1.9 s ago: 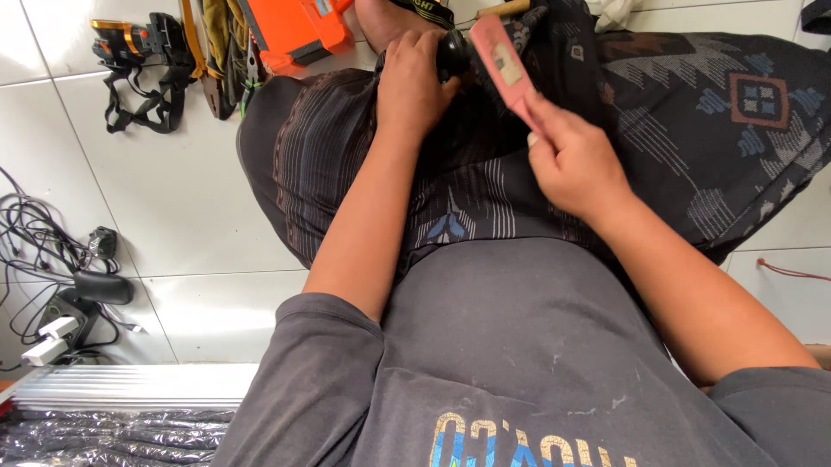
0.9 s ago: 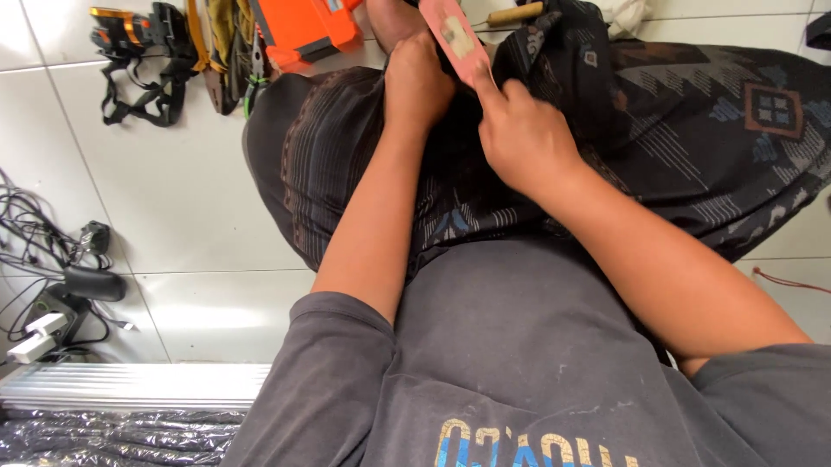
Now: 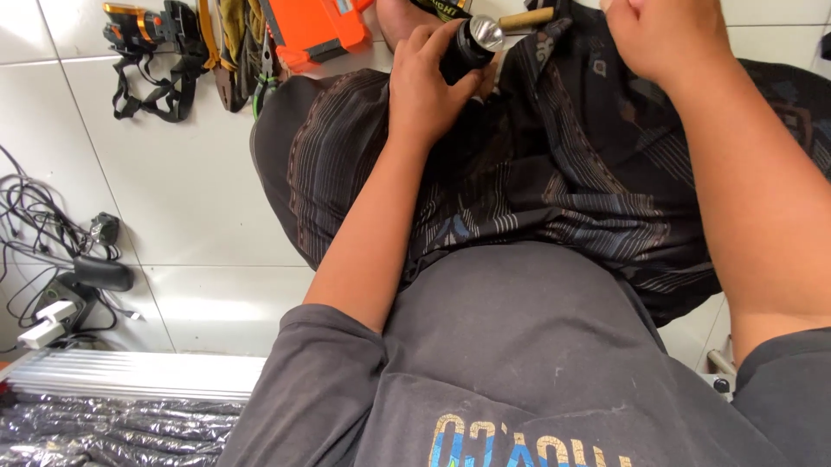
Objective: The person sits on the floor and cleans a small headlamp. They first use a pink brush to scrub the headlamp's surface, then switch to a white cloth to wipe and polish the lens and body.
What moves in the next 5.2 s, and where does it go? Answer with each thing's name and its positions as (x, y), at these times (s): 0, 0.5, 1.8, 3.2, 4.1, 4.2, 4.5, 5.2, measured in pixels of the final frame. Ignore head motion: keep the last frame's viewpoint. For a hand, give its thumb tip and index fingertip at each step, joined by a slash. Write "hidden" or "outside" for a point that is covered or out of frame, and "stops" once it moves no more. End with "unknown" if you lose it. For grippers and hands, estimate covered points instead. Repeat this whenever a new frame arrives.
pink brush: (528, 23) (604, 7) stops
small black headlamp with silver reflector: (473, 45) (497, 77) (481, 70) (487, 133) (489, 130) (487, 134) stops
white cloth: (637, 29) (637, 29) hidden (522, 132) (518, 123) (526, 123) (506, 138) (508, 139)
left hand: (478, 71)/(463, 23) (510, 96)/(497, 46) (511, 87)/(492, 30) (497, 158)/(500, 100) (496, 152)/(498, 99) (494, 158)/(501, 102) stops
right hand: outside/(648, 23) (505, 115)/(520, 36) unknown

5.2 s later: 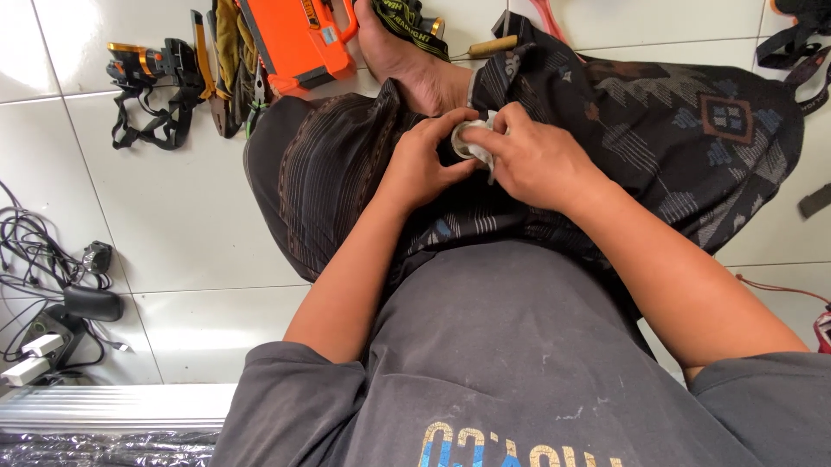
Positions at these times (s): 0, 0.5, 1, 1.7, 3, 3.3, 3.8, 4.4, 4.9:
white cloth: (483, 140) (497, 130) (491, 124) (541, 94) (488, 118) (492, 106) (487, 108) (494, 102) (496, 105)
left hand: (478, 164)/(477, 111) (472, 170)/(479, 116) (477, 160)/(474, 107) (457, 123)/(468, 111) (450, 114)/(454, 117) (457, 120)/(464, 109) (463, 123)/(478, 127) (485, 160)/(479, 114) (485, 159)/(479, 112)
right hand: (501, 160)/(463, 129) (483, 187)/(460, 150) (480, 176)/(461, 144) (547, 119)/(549, 116) (474, 138)/(478, 115) (465, 148)/(477, 118) (469, 143)/(476, 139) (493, 139)/(485, 138) (495, 135)/(494, 133)

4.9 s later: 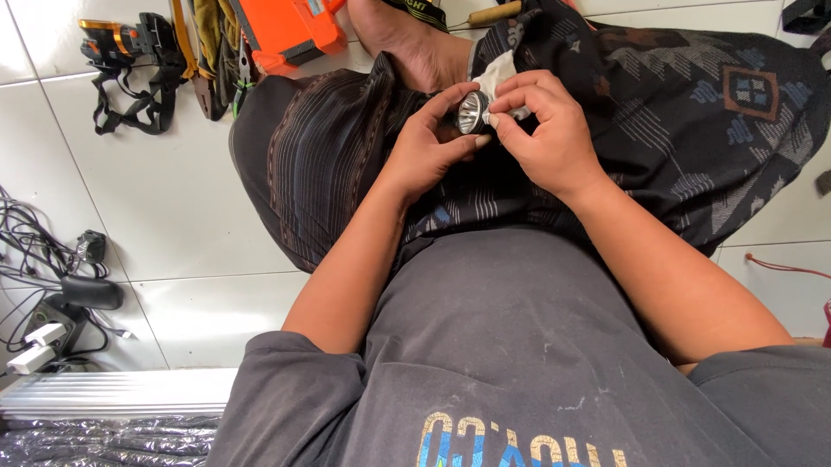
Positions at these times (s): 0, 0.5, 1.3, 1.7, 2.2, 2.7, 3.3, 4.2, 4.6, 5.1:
white cloth: (497, 80) (499, 83) (500, 88) (494, 87) (499, 91) (498, 88) (498, 91) (490, 93) (497, 96) (495, 103)
left hand: (485, 140)/(479, 88) (482, 142)/(482, 86) (479, 146)/(488, 94) (483, 143)/(485, 97) (486, 143)/(485, 95) (483, 145)/(485, 95) (488, 143)/(487, 97) (481, 126)/(480, 90) (495, 139)/(486, 97) (494, 139)/(478, 112)
right hand: (495, 114)/(494, 112) (491, 120)/(497, 120) (492, 118)/(490, 116) (488, 116)/(481, 111) (491, 120)/(488, 118) (490, 115)/(492, 114) (495, 97)/(491, 99) (494, 129)/(474, 106) (505, 110)/(499, 102) (491, 122)/(495, 123)

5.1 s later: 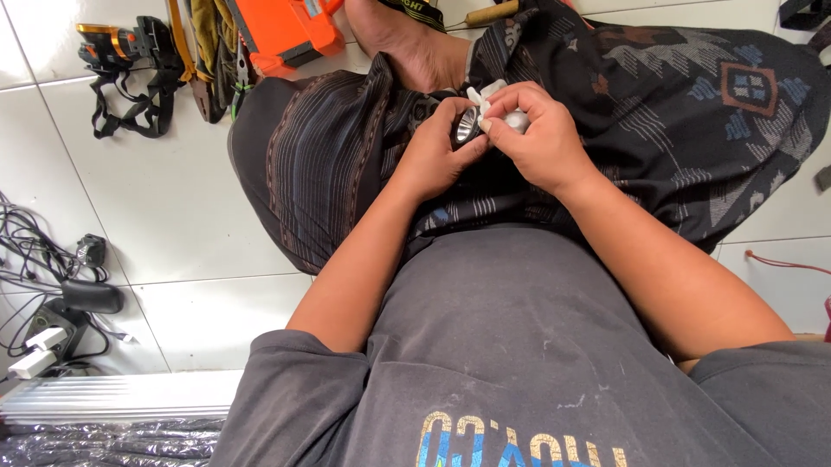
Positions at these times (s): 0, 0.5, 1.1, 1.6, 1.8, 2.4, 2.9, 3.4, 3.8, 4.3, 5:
right hand: (488, 122)/(492, 123) (486, 132)/(482, 129) (486, 116)/(487, 117) (488, 116)/(490, 118) (487, 117)/(490, 116) (486, 124)/(492, 122) (485, 126)/(491, 127) (481, 102)/(488, 110) (487, 119)/(492, 121) (488, 117)/(491, 120) (485, 107)/(488, 112)

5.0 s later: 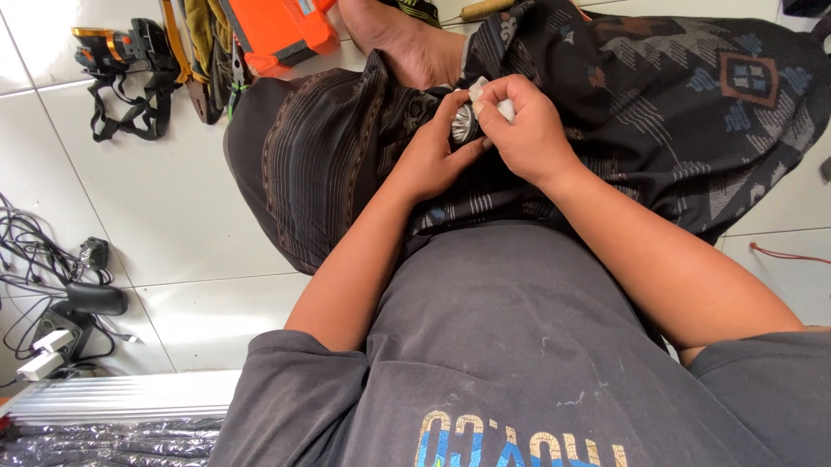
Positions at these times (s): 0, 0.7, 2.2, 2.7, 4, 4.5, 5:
right hand: (481, 103)/(484, 107) (473, 126)/(462, 98) (484, 119)/(483, 112) (480, 133)/(484, 127) (485, 118)/(486, 110) (480, 125)/(486, 114) (485, 99)/(486, 105)

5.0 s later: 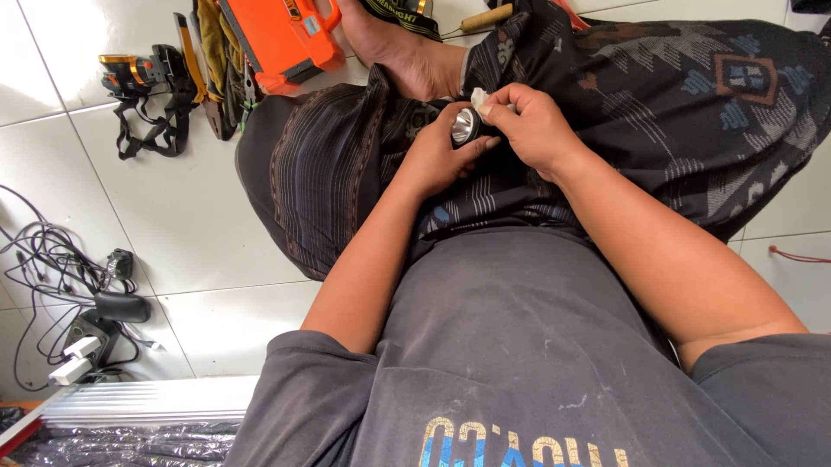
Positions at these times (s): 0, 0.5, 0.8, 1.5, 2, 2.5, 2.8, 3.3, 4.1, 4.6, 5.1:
left hand: (494, 142)/(478, 112) (490, 145)/(475, 100) (483, 144)/(473, 106) (494, 151)/(473, 103) (491, 138)/(471, 111) (482, 142)/(470, 109) (481, 142)/(463, 100) (491, 141)/(466, 103) (485, 141)/(468, 107) stops
right hand: (484, 109)/(485, 114) (480, 112)/(485, 115) (478, 128)/(487, 125) (485, 107)/(488, 109) (487, 121)/(484, 119) (477, 139)/(478, 137) (482, 132)/(485, 127) (487, 123)/(487, 124) (477, 128)/(475, 129) (479, 133)/(480, 127) (484, 128)/(483, 122)

